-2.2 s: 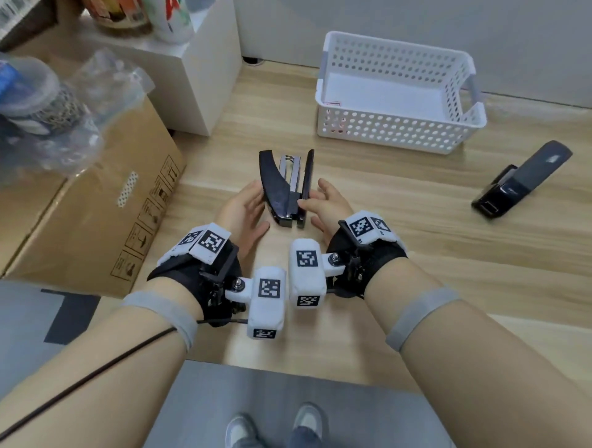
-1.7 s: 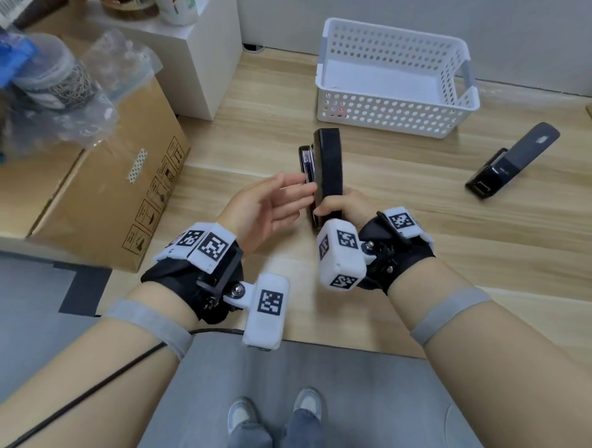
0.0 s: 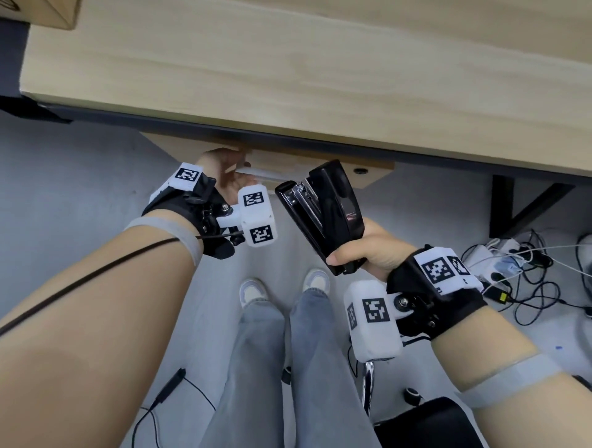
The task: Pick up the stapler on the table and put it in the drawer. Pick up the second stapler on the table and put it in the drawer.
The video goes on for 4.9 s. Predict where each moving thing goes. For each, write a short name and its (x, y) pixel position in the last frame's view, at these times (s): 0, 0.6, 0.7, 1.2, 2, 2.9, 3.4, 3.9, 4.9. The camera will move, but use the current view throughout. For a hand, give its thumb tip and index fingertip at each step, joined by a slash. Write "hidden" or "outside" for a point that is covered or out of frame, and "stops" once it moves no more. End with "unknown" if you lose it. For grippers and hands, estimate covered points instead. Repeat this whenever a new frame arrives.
black stapler with chrome magazine: (324, 214) (260, 205) (250, 208) (221, 204) (209, 215) hidden hidden hidden hidden
dark grey stapler with logo: outside outside outside outside outside outside outside outside (232, 195)
dark drawer with wooden front: (273, 162) (255, 221) (280, 243) stops
left hand: (240, 156)/(250, 157) (116, 238)/(142, 248) (132, 232)/(131, 241) (153, 271)/(165, 251) (153, 280)/(170, 258) (517, 22)/outside (516, 48)/outside (517, 48)/outside (189, 176)/(208, 180)
right hand: (330, 264)/(329, 241) (267, 257)/(261, 228) (252, 254)/(245, 232) (200, 219)/(223, 207) (193, 237)/(225, 213) outside unknown

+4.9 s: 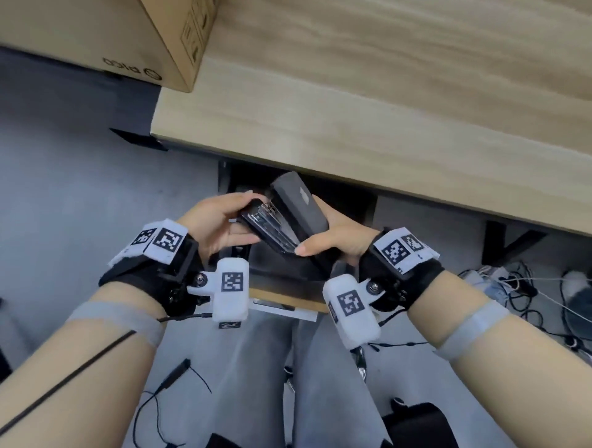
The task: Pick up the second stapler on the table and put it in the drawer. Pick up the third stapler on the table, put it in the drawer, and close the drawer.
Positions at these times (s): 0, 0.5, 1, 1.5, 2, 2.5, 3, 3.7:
dark grey stapler with logo: (290, 217) (301, 228) (285, 232) (286, 239) stops
small black stapler: outside outside outside outside outside outside outside (391, 235)
left hand: (252, 196)/(267, 201) (217, 228)/(207, 219) (215, 226)/(210, 218) (258, 219)/(265, 212) (559, 157)/(536, 129) (565, 157)/(550, 87) (573, 159)/(549, 91) (345, 229)/(358, 226)
right hand: (294, 252)/(283, 205) (293, 235)/(309, 227) (268, 242)/(286, 251) (308, 242)/(314, 241) (538, 214)/(546, 229) outside outside (389, 265)/(388, 239)

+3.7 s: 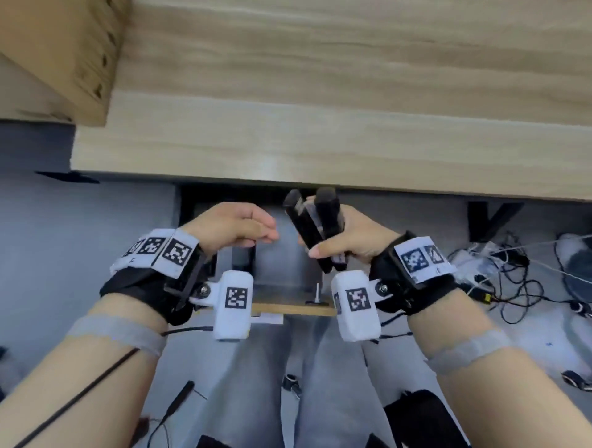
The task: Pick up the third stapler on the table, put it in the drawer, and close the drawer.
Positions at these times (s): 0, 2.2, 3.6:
small black stapler: (319, 227) (279, 253) hidden
dark drawer with wooden front: (273, 259) (243, 253) (256, 197)
left hand: (272, 228)/(280, 223) (184, 302)/(184, 300) (228, 192)/(233, 184)
right hand: (311, 256)/(307, 231) (272, 317)/(265, 320) (287, 205)/(287, 194)

